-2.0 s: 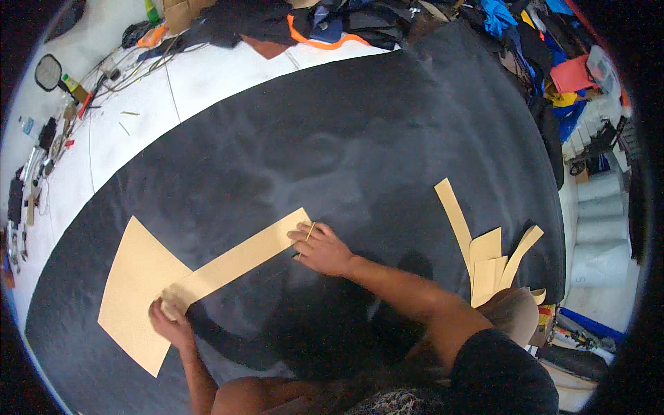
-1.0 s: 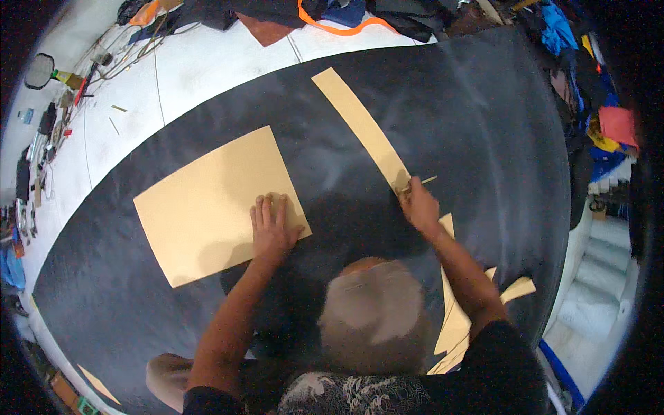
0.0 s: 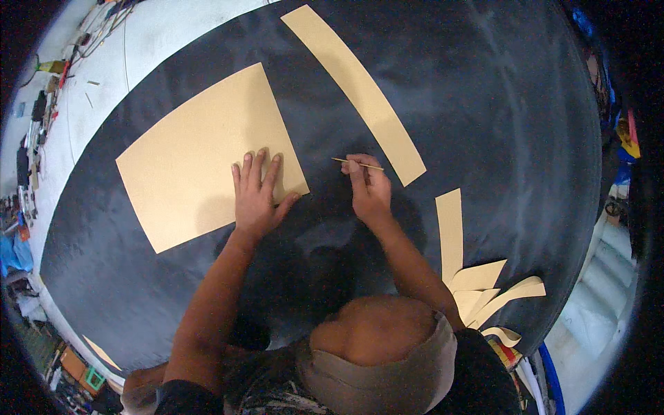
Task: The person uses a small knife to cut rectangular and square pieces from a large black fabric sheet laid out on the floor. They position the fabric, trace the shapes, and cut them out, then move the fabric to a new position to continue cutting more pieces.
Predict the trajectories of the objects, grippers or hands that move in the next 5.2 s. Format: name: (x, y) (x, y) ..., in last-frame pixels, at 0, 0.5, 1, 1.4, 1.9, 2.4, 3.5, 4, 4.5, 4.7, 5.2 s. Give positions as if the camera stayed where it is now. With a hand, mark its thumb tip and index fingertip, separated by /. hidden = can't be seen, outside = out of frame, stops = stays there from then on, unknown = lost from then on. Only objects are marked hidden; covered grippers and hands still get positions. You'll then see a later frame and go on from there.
long narrow tan cardboard strip: (361, 89) (361, 89) (361, 89) (361, 89) (361, 89) (361, 89) (361, 89) (361, 89) (361, 84) (337, 61) (189, 98)
rectangular tan cardboard template: (210, 158) (213, 159) (210, 160) (208, 157) (207, 160) (207, 157) (205, 159) (204, 160) (141, 195) (114, 226) (114, 242)
thin gold marking tool: (357, 163) (350, 168) (326, 192) (323, 194) (321, 195) (321, 195) hidden hidden (388, 139) (370, 108) (220, 91)
left hand: (295, 193)/(278, 155) (296, 195)/(278, 157) (297, 196)/(279, 158) (298, 195)/(279, 158) (297, 196)/(279, 158) (298, 196)/(279, 158) (298, 197)/(280, 159) (301, 196)/(283, 159) (201, 212)/(184, 198) (160, 235)/(149, 234) (167, 141)/(148, 139)
right hand: (352, 163)/(348, 157) (342, 169)/(341, 163) (322, 195)/(321, 189) (318, 198)/(318, 192) (318, 199)/(318, 191) (318, 198)/(318, 192) (289, 128)/(287, 121) (300, 153)/(294, 143) (375, 155)/(380, 139) (358, 127)/(360, 109) (232, 108)/(223, 98)

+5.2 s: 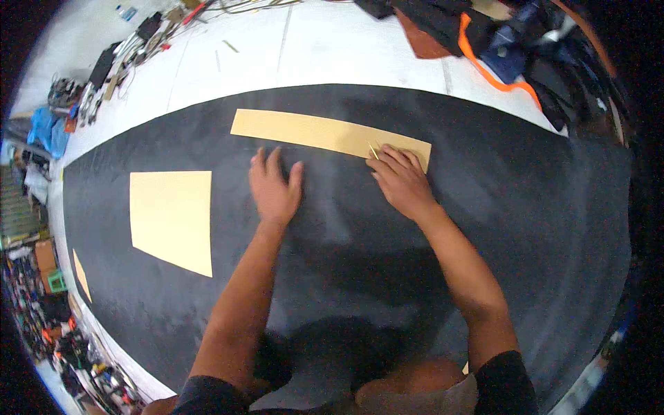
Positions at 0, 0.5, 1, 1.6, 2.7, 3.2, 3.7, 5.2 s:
thin gold marking tool: (375, 153) (389, 152) (393, 155) (448, 123) (459, 131) (463, 131) (465, 131) (420, 108)
left hand: (296, 165)/(274, 149) (278, 139)/(253, 136) (278, 145)/(253, 140) (276, 146)/(249, 138) (285, 145)/(253, 139) (289, 142)/(261, 138) (290, 142)/(261, 138) (296, 148)/(252, 141)
right hand: (379, 176)/(374, 161) (384, 162)/(378, 147) (387, 163)/(382, 148) (428, 138)/(440, 114) (440, 147)/(448, 123) (445, 142)/(455, 121) (448, 142)/(458, 120) (400, 102)/(402, 92)

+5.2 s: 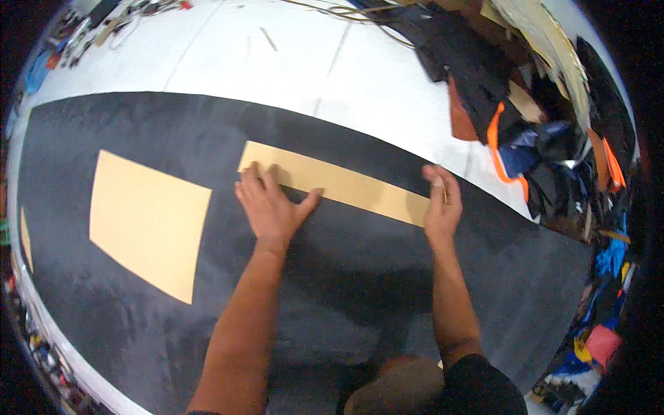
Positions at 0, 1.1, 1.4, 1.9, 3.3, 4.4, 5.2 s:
long narrow tan cardboard strip: (342, 186) (345, 183) (352, 186) (332, 181) (357, 186) (350, 186) (346, 185)
thin gold marking tool: (444, 191) (334, 158) (297, 150) (345, 167) (457, 212) (461, 194) (393, 179)
left hand: (315, 190)/(270, 168) (313, 192)/(270, 167) (315, 193)/(272, 168) (314, 189)/(271, 165) (297, 182)/(258, 159) (418, 248)/(415, 214) (414, 254)/(412, 218)
right hand: (429, 180)/(433, 169) (273, 145)/(275, 141) (292, 152)/(293, 148) (339, 166)/(336, 164) (428, 217)/(445, 208) (459, 199)/(458, 189) (391, 181)/(386, 174)

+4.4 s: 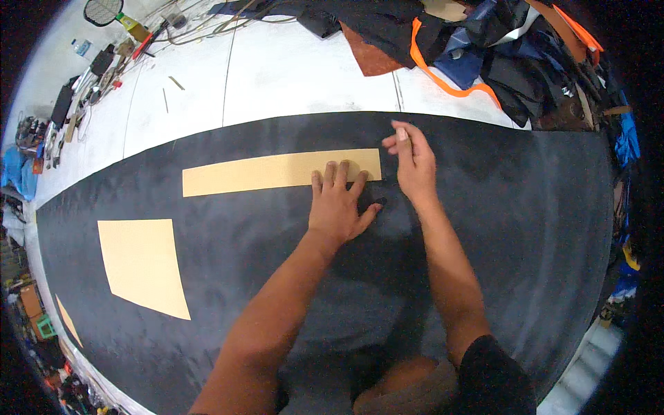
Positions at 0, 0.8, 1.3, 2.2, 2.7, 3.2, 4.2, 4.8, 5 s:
long narrow tan cardboard strip: (278, 170) (278, 171) (284, 170) (290, 168) (294, 170) (281, 243) (292, 250) outside hidden
rectangular tan cardboard template: (141, 266) (141, 266) (141, 266) (141, 266) (141, 266) (141, 266) (160, 275) outside outside
thin gold marking tool: (396, 129) (319, 146) (372, 145) (390, 172) (415, 178) (399, 211) (363, 278) outside outside
left hand: (378, 206)/(362, 172) (379, 215)/(364, 178) (380, 204)/(363, 170) (370, 193)/(369, 162) (371, 191)/(369, 162) (276, 273)/(262, 258) (176, 317)/(175, 315) outside outside
right hand: (394, 134)/(393, 125) (314, 150)/(312, 145) (368, 146)/(366, 143) (387, 174)/(385, 169) (409, 182)/(403, 174) (354, 265)/(367, 242) (351, 282)/(361, 272) outside outside

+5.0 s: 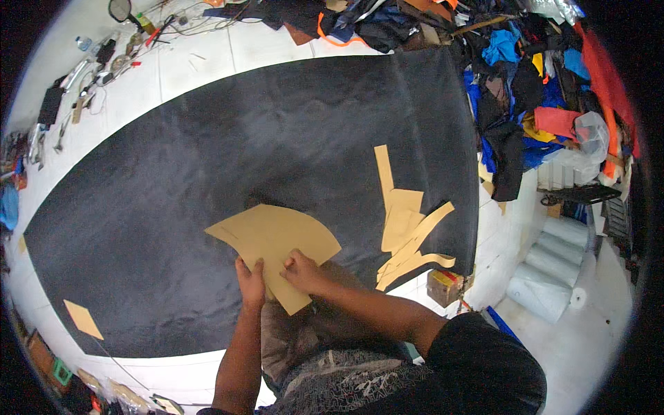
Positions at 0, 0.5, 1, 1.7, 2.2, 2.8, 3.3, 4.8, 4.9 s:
long narrow tan cardboard strip: (284, 288) (226, 348) (153, 337) (142, 364) (110, 331) (95, 303) stops
rectangular tan cardboard template: (272, 238) (217, 315) (169, 372) (125, 371) (84, 324) (79, 290) stops
thin gold marking tool: (288, 264) hidden hidden hidden (72, 364) hidden hidden hidden hidden
left hand: (260, 260)/(250, 252) (205, 348)/(191, 339) (166, 406)/(148, 398) outside/(121, 414) outside outside outside outside outside
right hand: (282, 271)/(291, 263) (367, 321)/(370, 318) (227, 375)/(231, 367) (118, 403)/(121, 399) (77, 368)/(74, 364) (91, 369)/(90, 362) (94, 385)/(93, 379) (89, 389)/(89, 385) (90, 391)/(90, 386)

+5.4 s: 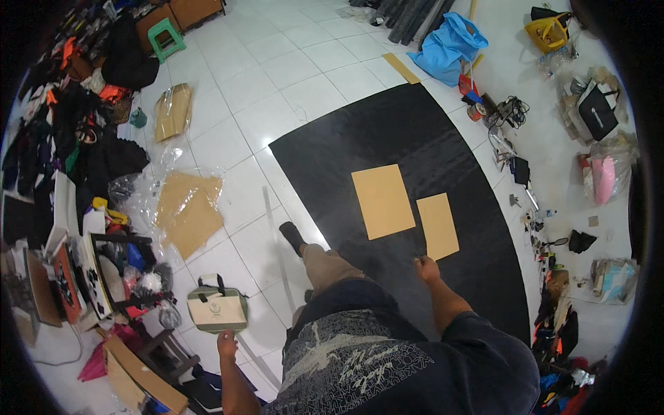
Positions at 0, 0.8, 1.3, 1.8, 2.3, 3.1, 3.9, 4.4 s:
thin gold marking tool: hidden hidden hidden hidden (374, 122) (336, 123) (297, 132) hidden
large black fabric sheet: (415, 244) (415, 244) (415, 244) (415, 244) (415, 244) (415, 244) (387, 170) (401, 146)
left hand: (231, 330)/(230, 330) (197, 149)/(197, 153) (267, 8)/(266, 9) (356, 32)/(360, 33) (394, 82)/(402, 82) (407, 108)/(415, 106) (407, 110)/(412, 110) (408, 98)/(412, 101)
right hand: (416, 259)/(421, 261) (347, 135)/(350, 143) (329, 113)/(328, 121) (374, 67)/(371, 73) (372, 115)/(371, 120) (340, 121)/(340, 123) (308, 137)/(302, 138) (290, 152)/(289, 157)

